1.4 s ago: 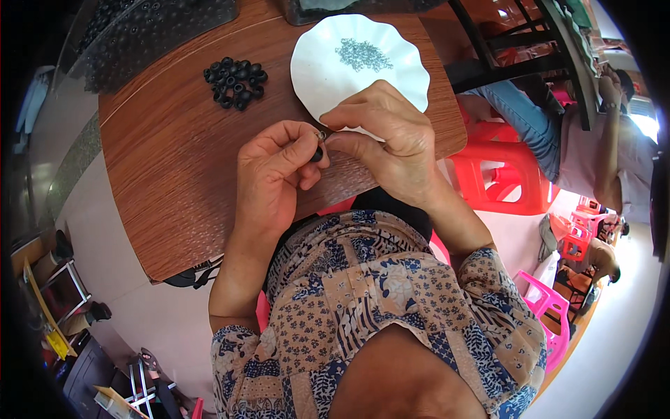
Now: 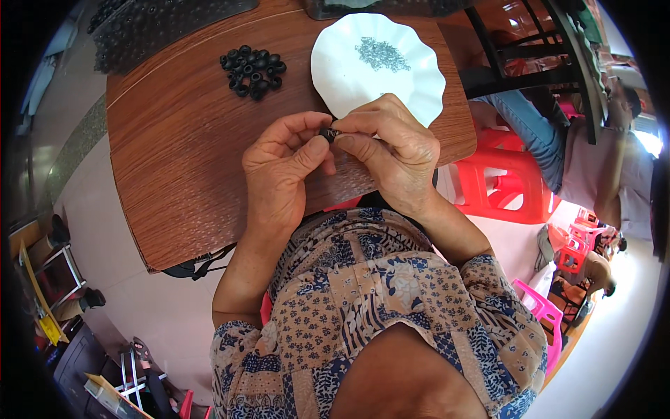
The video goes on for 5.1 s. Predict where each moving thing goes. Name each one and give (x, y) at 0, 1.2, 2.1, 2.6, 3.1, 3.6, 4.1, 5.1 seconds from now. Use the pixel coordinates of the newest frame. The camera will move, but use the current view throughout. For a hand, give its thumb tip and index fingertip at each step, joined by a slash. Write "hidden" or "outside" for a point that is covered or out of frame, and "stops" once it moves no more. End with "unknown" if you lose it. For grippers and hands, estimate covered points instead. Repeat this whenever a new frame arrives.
black plastic bead shell: (327, 135) (239, 126) (240, 129) (281, 133) (302, 132) (307, 133) (313, 127) (322, 125)
small black plastic plunger: hidden hidden hidden (298, 123) (313, 130) (317, 127) (322, 121) hidden
left hand: (325, 137)/(325, 120) (229, 128)/(239, 122) (230, 131)/(241, 123) (270, 135)/(280, 124) (288, 132)/(301, 119) (298, 135)/(306, 122) (306, 128)/(313, 117) (320, 123)/(320, 115)
right hand: (341, 141)/(341, 126) (216, 56)/(221, 49) (236, 78)/(242, 79) (306, 125)/(298, 114) (326, 137)/(316, 121) (326, 134)/(318, 121) (328, 131)/(322, 116) (331, 129)/(331, 112)

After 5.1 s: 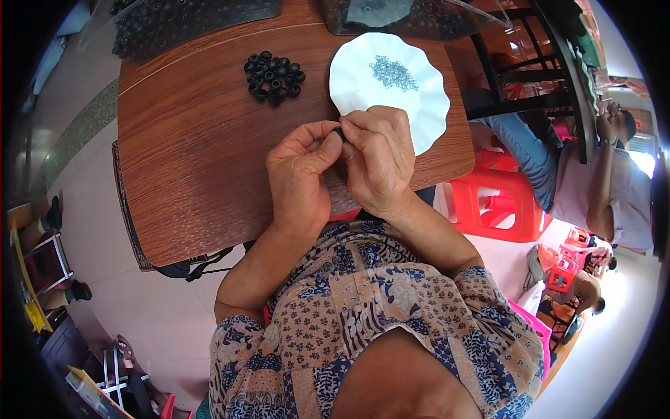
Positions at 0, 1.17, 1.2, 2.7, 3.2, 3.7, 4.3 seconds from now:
black plastic bead shell: hidden hidden hidden (231, 91) (309, 133) (326, 142) (326, 147)
left hand: (336, 133)/(335, 125) outside outside (235, 98)/(234, 83) (300, 133)/(311, 117) (317, 142)/(324, 128) (323, 149)/(327, 141)
right hand: (345, 140)/(349, 123) (342, 170)/(343, 144) (343, 170)/(342, 147) (338, 178)/(332, 166) (337, 145)/(338, 123) (340, 159)/(340, 141) (397, 120)/(402, 111)

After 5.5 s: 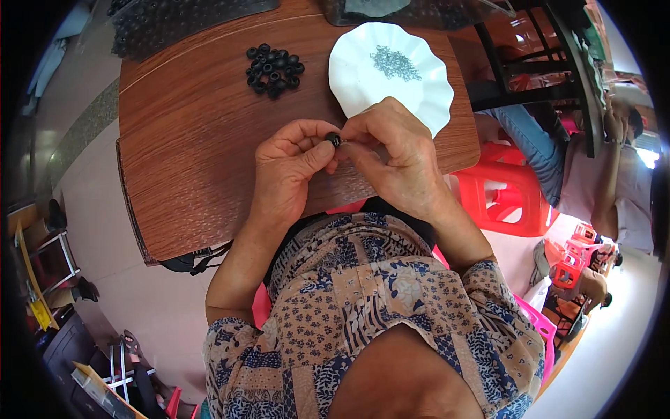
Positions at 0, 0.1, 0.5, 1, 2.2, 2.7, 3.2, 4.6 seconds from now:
black plastic bead shell: (333, 139) (333, 140) (325, 138) (312, 130) (336, 168) (337, 175) (338, 174) (338, 167)
left hand: (330, 142)/(335, 129) (331, 144)/(334, 129) (321, 141)/(327, 127) (304, 130)/(317, 123) (332, 167)/(338, 164) (331, 176)/(343, 173) (333, 172)/(342, 171) (327, 165)/(340, 163)
right hand: (354, 146)/(354, 136) (356, 144)/(354, 134) (347, 145)/(335, 131) (329, 152)/(320, 129) outside outside outside outside

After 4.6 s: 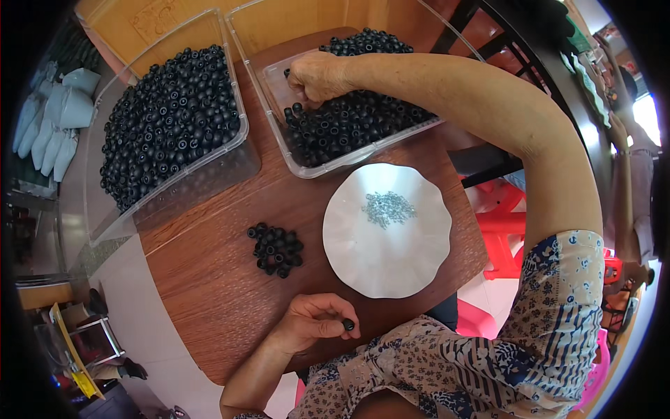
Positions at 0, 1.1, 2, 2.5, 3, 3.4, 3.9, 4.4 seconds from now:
black plastic bead shell: (349, 325) (338, 301) (365, 309) (373, 317) (374, 311) (374, 310) (335, 305) (285, 295)
left hand: (339, 328)/(351, 318) (333, 305)/(341, 292) (361, 315)/(366, 298) (372, 323)/(373, 307) (372, 316)/(375, 303) (368, 312)/(370, 300) (365, 309)/(368, 298) (282, 305)/(274, 283)
right hand: (313, 101)/(305, 96) (363, 151)/(348, 144) (381, 319)/(381, 311) (385, 320)/(385, 315) (389, 310)/(384, 305) (380, 311)/(383, 311) (370, 311)/(375, 313) (367, 315)/(365, 297)

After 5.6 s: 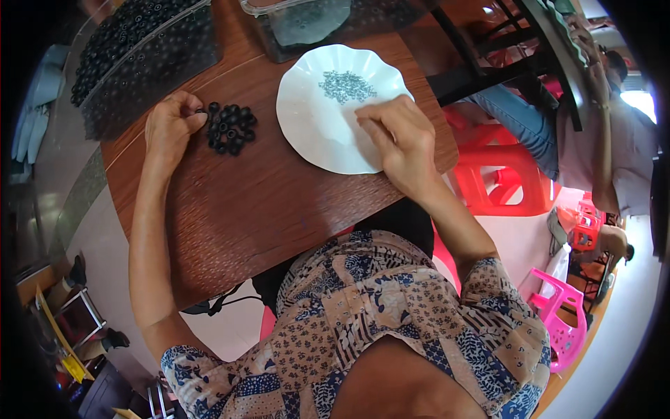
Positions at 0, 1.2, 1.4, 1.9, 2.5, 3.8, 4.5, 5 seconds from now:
black plastic bead shell: (200, 111) (269, 178) (289, 173) (292, 165) (297, 169) (304, 181) (257, 173) (256, 173)
small metal spring: hidden hidden hidden (313, 144) (310, 168) hidden hidden hidden
left hand: (200, 116)/(195, 112) (264, 179)/(263, 163) (281, 171)/(286, 157) (286, 167)/(294, 153) (298, 176)/(292, 159) (309, 185)/(307, 169) (256, 179)/(257, 164) (249, 179)/(255, 168)
right hand: (370, 122)/(364, 115) (332, 110)/(317, 101) (331, 109)/(319, 104) (327, 147)/(328, 140) (326, 176)/(326, 166) (317, 176)/(323, 178) (258, 113)/(251, 110) (221, 105)/(209, 111)

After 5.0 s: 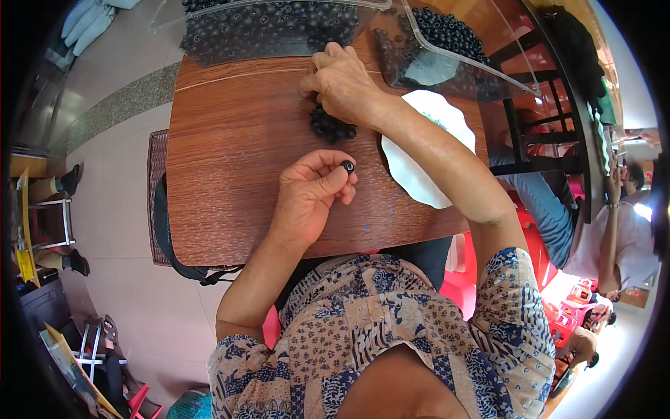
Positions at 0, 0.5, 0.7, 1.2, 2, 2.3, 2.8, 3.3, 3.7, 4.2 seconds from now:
black plastic bead shell: (348, 167) (346, 165) (346, 161) (370, 172) (373, 173) (375, 176) (379, 174) (390, 169) (391, 167) (385, 165)
small black plastic plunger: hidden (325, 96) (355, 132) (380, 173) (384, 174) (383, 177) hidden hidden hidden hidden
left hand: (340, 169)/(347, 162) (340, 166)/(346, 158) (340, 164)/(346, 156) (362, 171)/(368, 163) (368, 176)/(374, 165) (372, 177)/(376, 167) (380, 178)/(382, 166) (385, 170)/(390, 163) (385, 165)/(388, 159) (383, 167)/(383, 158)
right hand: (323, 93)/(310, 92) (338, 98)/(333, 91) (365, 138)/(363, 124) (383, 182)/(386, 168) (388, 182)/(386, 169) (389, 180)/(387, 171) (392, 180)/(394, 172) (398, 183)/(405, 164) (397, 174)/(405, 160) (392, 173)/(399, 161)

